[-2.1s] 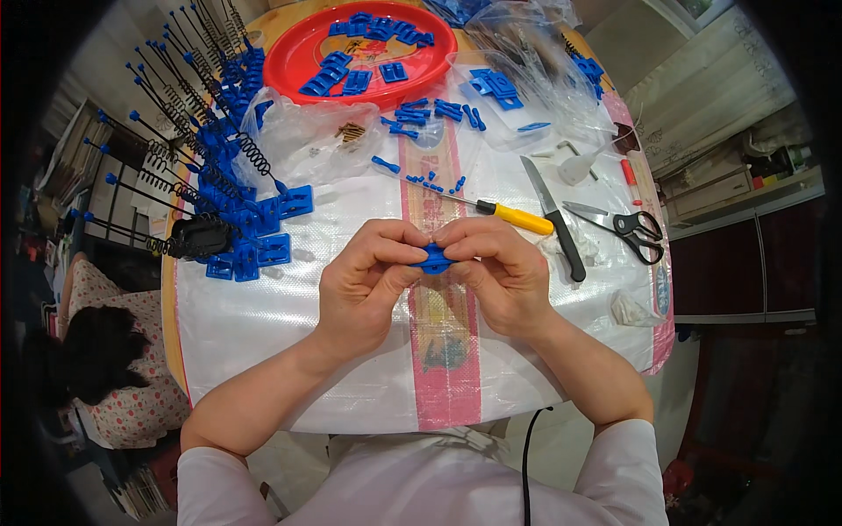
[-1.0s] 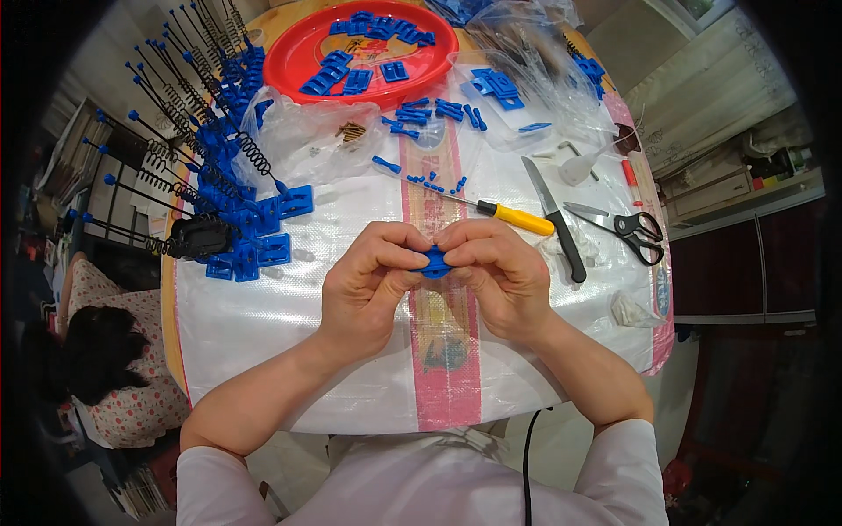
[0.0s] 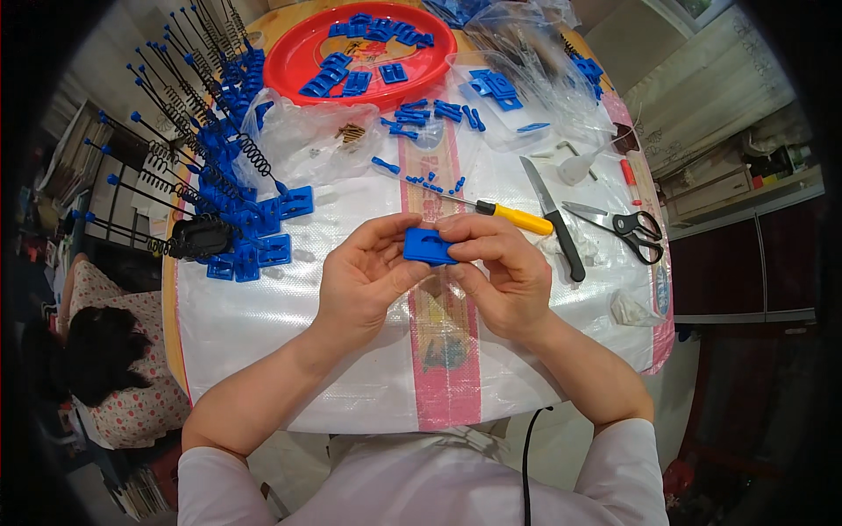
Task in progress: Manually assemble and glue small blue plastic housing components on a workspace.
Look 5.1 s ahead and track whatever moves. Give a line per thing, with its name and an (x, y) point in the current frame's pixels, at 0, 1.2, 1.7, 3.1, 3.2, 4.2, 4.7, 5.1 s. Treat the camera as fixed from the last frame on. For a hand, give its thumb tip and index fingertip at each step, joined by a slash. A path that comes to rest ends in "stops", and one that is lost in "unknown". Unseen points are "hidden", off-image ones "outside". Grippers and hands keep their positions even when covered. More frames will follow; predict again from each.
left hand: (422, 267)/(416, 216) (430, 276)/(432, 231) (431, 278)/(436, 235) (431, 271)/(438, 238) (430, 271)/(437, 238) (425, 258)/(432, 231) (426, 266)/(438, 225) (427, 269)/(441, 230)
right hand: (450, 269)/(454, 249) (448, 278)/(450, 267) (448, 280)/(454, 270) (446, 279)/(453, 273) (445, 280)/(452, 274) (441, 275)/(444, 270) (454, 256)/(455, 241) (451, 261)/(452, 246)

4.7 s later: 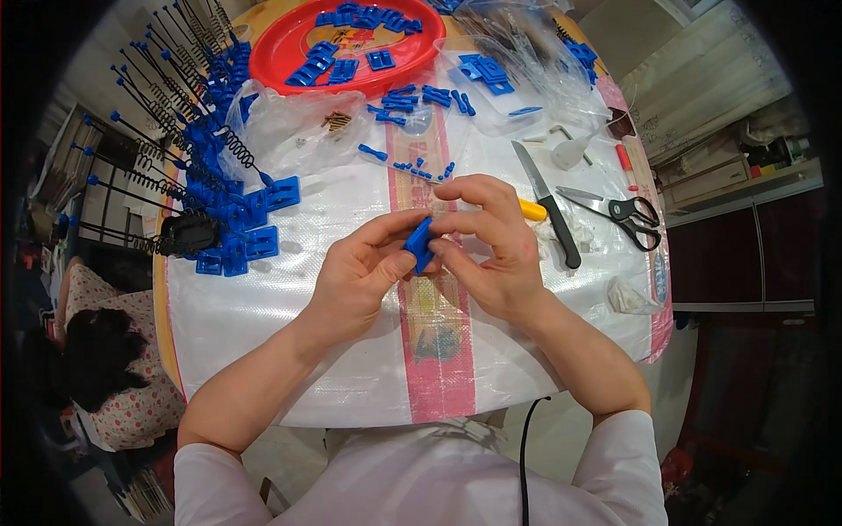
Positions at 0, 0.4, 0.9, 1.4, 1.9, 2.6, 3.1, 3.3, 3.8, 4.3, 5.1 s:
left hand: (415, 255)/(427, 212) (417, 258)/(430, 218) (414, 254)/(427, 207) (405, 239)/(432, 218) (407, 249)/(428, 232) (404, 245)/(422, 233) (400, 238)/(414, 233) (402, 240)/(413, 230) (395, 232)/(424, 229) (412, 262)/(414, 231) (414, 264)/(417, 243)
right hand: (444, 244)/(444, 228) (441, 249)/(442, 233) (453, 233)/(457, 215) (442, 249)/(453, 242) (442, 251)/(448, 253) (438, 247)/(442, 255) (440, 258)/(447, 266) (437, 258)/(448, 267) (437, 258)/(434, 241) (439, 254)/(443, 235) (439, 256)/(440, 241)

